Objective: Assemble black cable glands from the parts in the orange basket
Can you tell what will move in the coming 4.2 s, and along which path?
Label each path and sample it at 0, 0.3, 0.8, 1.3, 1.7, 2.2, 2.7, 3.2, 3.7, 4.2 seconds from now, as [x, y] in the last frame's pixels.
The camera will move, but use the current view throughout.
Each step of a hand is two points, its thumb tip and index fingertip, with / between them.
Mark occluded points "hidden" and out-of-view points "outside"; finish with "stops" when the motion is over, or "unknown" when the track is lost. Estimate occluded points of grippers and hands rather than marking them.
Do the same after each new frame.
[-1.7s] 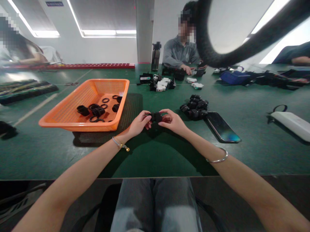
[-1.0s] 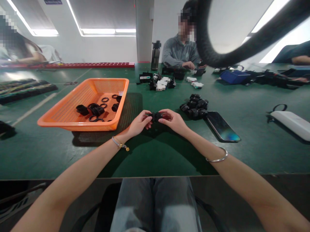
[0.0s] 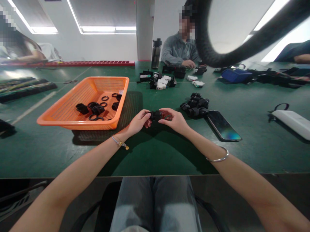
right hand: [158, 121]/[158, 112] [158, 121]/[158, 113] [158, 120]/[159, 114] [157, 123]/[158, 114] [158, 119]/[159, 120] [158, 119]/[160, 124] [158, 121]/[159, 113] [158, 119]/[160, 113] [159, 123]/[159, 114] [158, 122]/[159, 116]

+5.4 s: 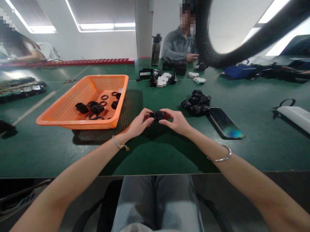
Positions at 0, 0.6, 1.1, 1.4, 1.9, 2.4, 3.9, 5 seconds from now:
right hand: [158, 122]/[157, 115] [158, 117]/[157, 116] [157, 121]/[154, 111] [156, 122]/[155, 114] [156, 119]/[155, 118] [155, 123]/[153, 112] [159, 115]/[156, 121] [157, 120]/[155, 114]

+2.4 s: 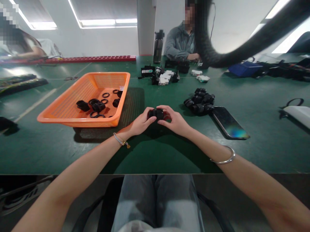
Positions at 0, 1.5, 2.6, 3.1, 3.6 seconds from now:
black cable gland: [156, 114] [157, 116] [158, 114] [161, 112] [198, 93]
right hand: [157, 122]/[155, 110] [161, 114]/[158, 119] [159, 118]/[157, 113] [161, 117]/[161, 110] [194, 96]/[198, 89]

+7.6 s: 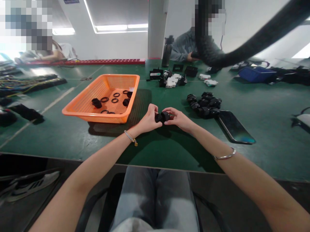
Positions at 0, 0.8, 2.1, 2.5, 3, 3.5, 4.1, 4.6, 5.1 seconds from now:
left hand: [159, 123]/[156, 113] [159, 123]/[159, 113] [159, 116]/[158, 113] [158, 112]/[156, 113] stops
right hand: [163, 125]/[162, 113] [164, 125]/[160, 114] [163, 116]/[165, 111] [164, 118]/[163, 114] [164, 117]/[163, 111] [164, 121]/[163, 111] stops

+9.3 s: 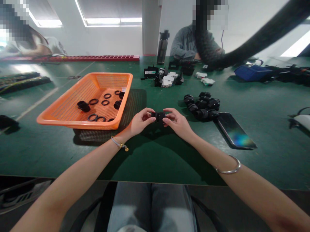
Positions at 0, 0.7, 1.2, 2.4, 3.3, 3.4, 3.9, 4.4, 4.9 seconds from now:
left hand: [156, 119]/[154, 115] [156, 118]/[154, 114] [156, 120]/[154, 114] [155, 118]/[153, 115] [156, 124]/[154, 119] [156, 124]/[153, 119] [156, 121]/[154, 117] [158, 124]/[157, 119] [158, 128]/[158, 120]
right hand: [161, 119]/[162, 113] [161, 123]/[160, 113] [161, 120]/[161, 116] [160, 122]/[161, 114] [164, 118]/[162, 115] [164, 119]/[162, 115] [160, 123]/[159, 114] [159, 125]/[157, 116] [159, 123]/[158, 121]

